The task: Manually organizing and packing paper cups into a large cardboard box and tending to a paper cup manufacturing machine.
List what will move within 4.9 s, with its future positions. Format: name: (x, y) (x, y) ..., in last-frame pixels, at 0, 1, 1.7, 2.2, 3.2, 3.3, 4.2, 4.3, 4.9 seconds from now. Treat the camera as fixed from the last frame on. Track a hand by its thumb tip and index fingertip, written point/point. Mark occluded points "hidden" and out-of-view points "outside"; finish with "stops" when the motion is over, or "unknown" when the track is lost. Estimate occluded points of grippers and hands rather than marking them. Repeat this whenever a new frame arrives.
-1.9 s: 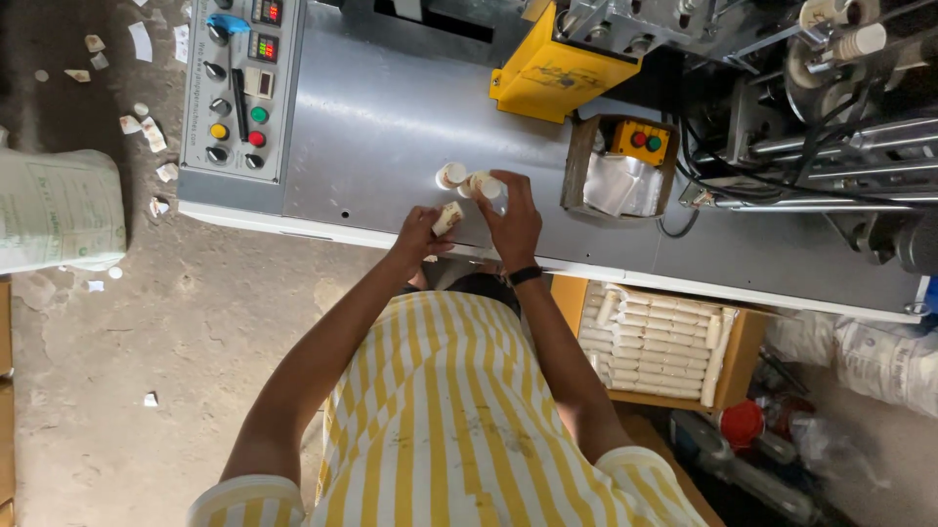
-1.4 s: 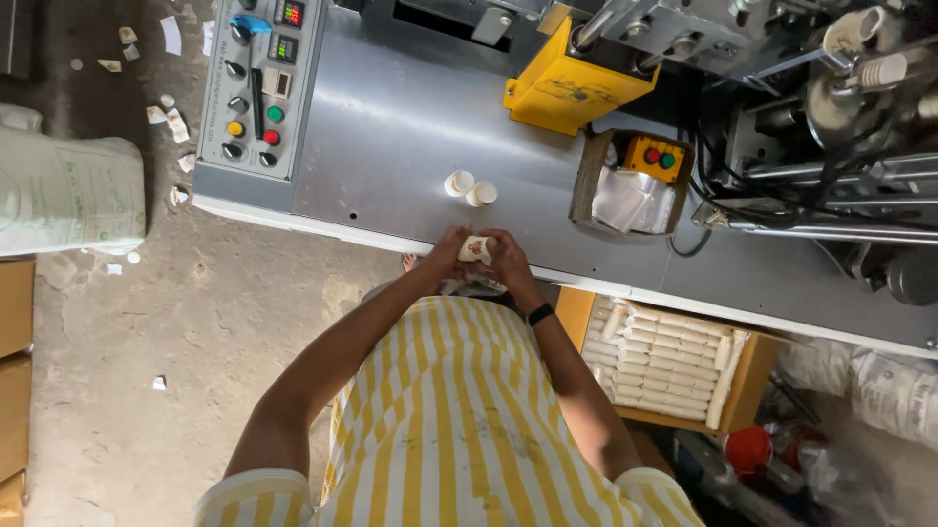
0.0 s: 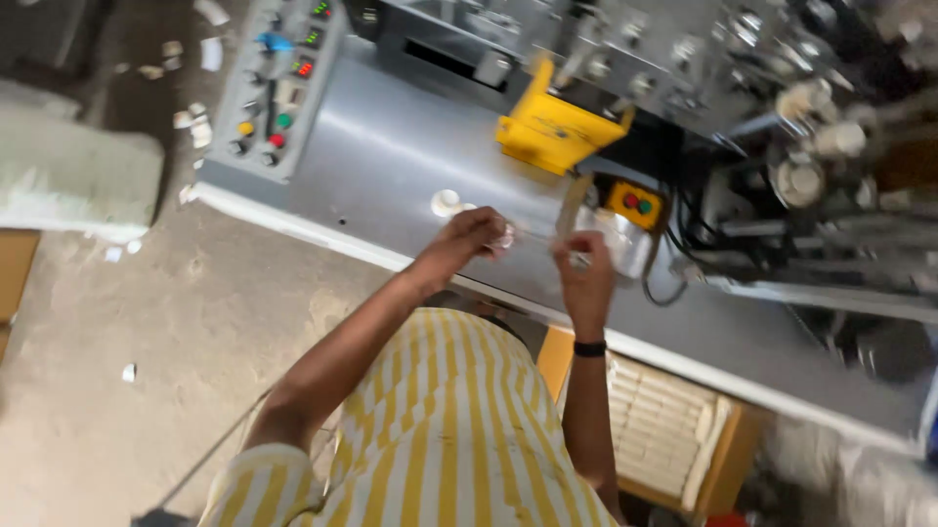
tall stack of paper cups: (459, 217) (459, 217) (454, 241) (541, 291) (767, 458) (767, 458) hidden hidden hidden
clear plastic sleeve: (545, 240) (478, 218) (451, 242) (554, 289) (767, 458) (767, 458) hidden hidden hidden
bundle of clear plastic sleeves: (616, 242) (616, 242) (616, 242) (616, 242) (616, 242) (606, 249) (576, 237) (575, 235) (585, 241)
left hand: (499, 226)/(504, 234) (468, 289)/(464, 256) (423, 278)/(433, 262) (459, 251)/(473, 244) (608, 281)/(608, 273) (611, 274)/(608, 268) (569, 234)/(579, 231) (569, 234)/(579, 230) (577, 234)/(584, 228)
right hand: (553, 248)/(566, 245) (485, 263)/(491, 248) (448, 272)/(453, 272) (455, 243)/(460, 238) (624, 303)/(645, 294) (620, 271)/(643, 266) (606, 233)/(646, 217) (597, 237)/(643, 215) (623, 253)/(655, 229)

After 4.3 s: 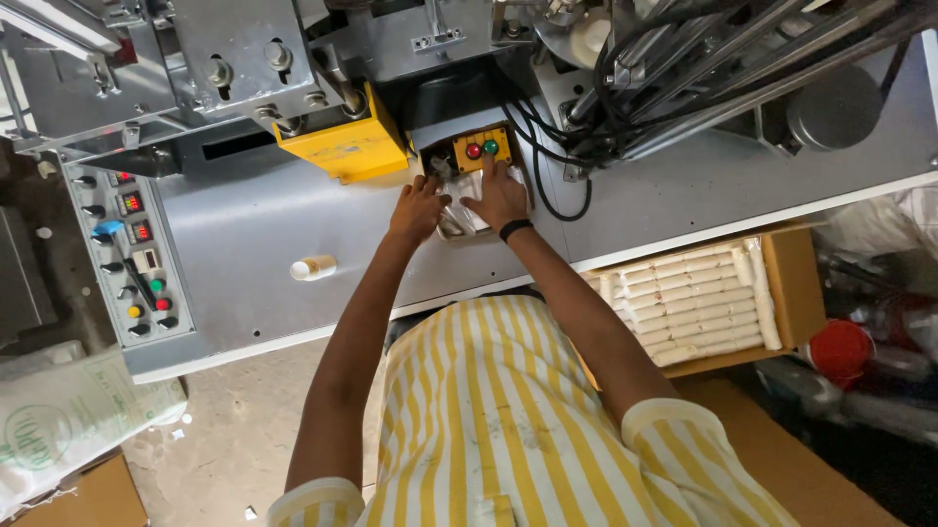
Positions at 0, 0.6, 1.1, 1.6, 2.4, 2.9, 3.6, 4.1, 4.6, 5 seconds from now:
tall stack of paper cups: hidden hidden hidden hidden hidden hidden outside (275, 242) (382, 224) (356, 262)
clear plastic sleeve: hidden hidden hidden hidden hidden (423, 232) (265, 310) (246, 325) (295, 322) (307, 358)
bundle of clear plastic sleeves: (465, 202) (477, 202) (494, 199) (492, 191) (474, 191) stops
left hand: (441, 214)/(449, 205) (446, 210)/(450, 201) (480, 195)/(481, 157) (451, 188)/(447, 170) (456, 200)/(439, 155) (418, 238)/(403, 247) (285, 304)/(289, 315) (218, 295)/(226, 256) (294, 308)/(314, 301) (316, 351)/(314, 348)
right hand: (463, 203)/(487, 154) (499, 198)/(508, 159) (506, 189)/(507, 152) (457, 225)/(480, 175) (484, 179)/(480, 166) (430, 254)/(435, 221) outside (322, 247)/(272, 181) (359, 246)/(370, 219) (348, 278)/(349, 250)

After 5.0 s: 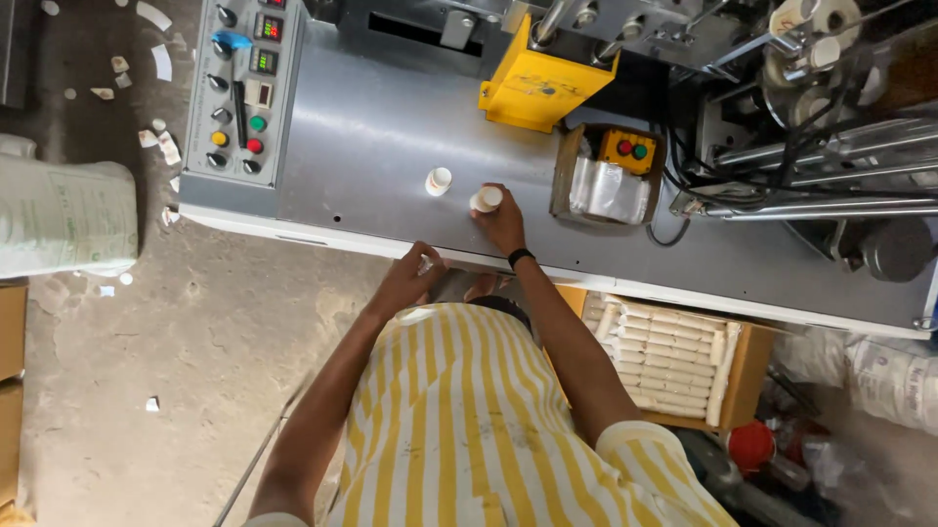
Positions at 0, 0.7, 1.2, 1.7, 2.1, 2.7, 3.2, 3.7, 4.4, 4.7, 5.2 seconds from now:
tall stack of paper cups: (487, 199) (467, 184) (468, 183) (468, 183) (468, 183) (468, 183) (461, 190) (469, 215) (484, 260) (532, 315) (604, 371)
clear plastic sleeve: (427, 266) (419, 268) (417, 275) (465, 234) (484, 219) (469, 235) (447, 184) (460, 211) (483, 258) (532, 315) (603, 371)
left hand: (444, 263)/(433, 260) (429, 273)/(422, 257) (430, 274)/(427, 262) (438, 226)/(430, 221) (478, 218)/(469, 211) (478, 263)/(472, 255) (465, 231)/(461, 210) (440, 256)/(435, 249) (465, 225)/(467, 226) (466, 280)/(459, 269) (379, 328)/(365, 331)
right hand: (472, 210)/(486, 185) (471, 187)/(485, 163) (498, 182)/(513, 166) (491, 221)/(498, 211) (489, 235)/(490, 228) (493, 263)/(501, 256) (481, 202)/(476, 181) (419, 299)/(430, 287) (462, 240)/(468, 195) (512, 315)/(523, 290) (590, 376)/(614, 360)

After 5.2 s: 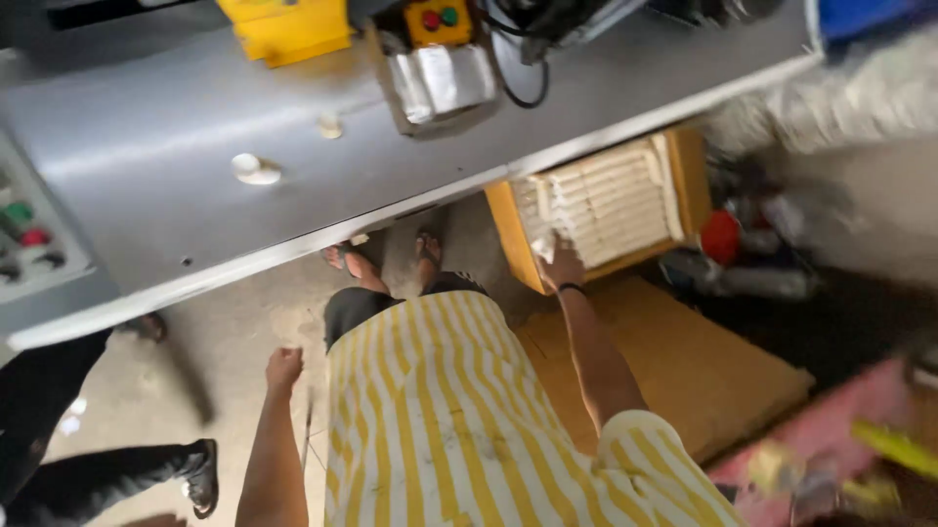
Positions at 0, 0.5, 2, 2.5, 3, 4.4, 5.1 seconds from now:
left hand: (311, 336)/(300, 346) (325, 382)/(323, 385) (291, 375)/(304, 355) (262, 452)/(286, 445) outside outside outside
right hand: (537, 261)/(552, 233) (403, 251)/(399, 244) unknown

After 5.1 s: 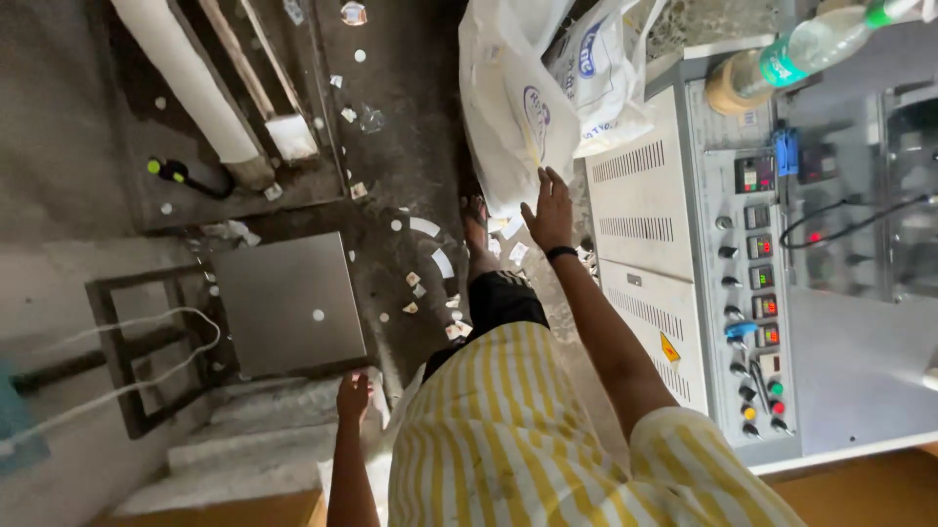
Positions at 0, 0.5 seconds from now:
left hand: (368, 361)/(369, 361) (345, 245)/(350, 250)
right hand: (519, 208)/(537, 170) (477, 192)/(468, 186)

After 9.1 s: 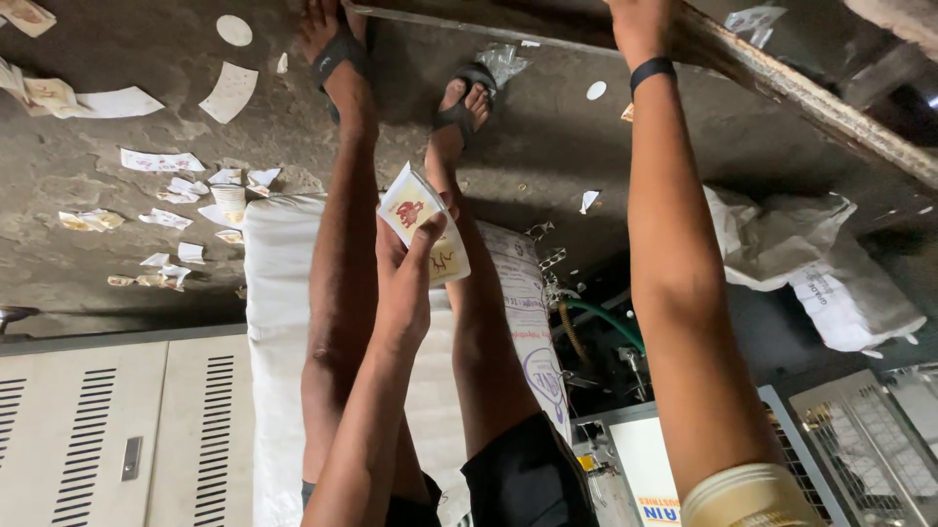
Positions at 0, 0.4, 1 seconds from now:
bunch of flattened printed paper cups: (422, 222) (428, 230) (189, 477)
white paper scrap: hidden (637, 3) (267, 477)
left hand: (437, 221)/(422, 199) (445, 229)/(431, 202) (271, 509)/(191, 489)

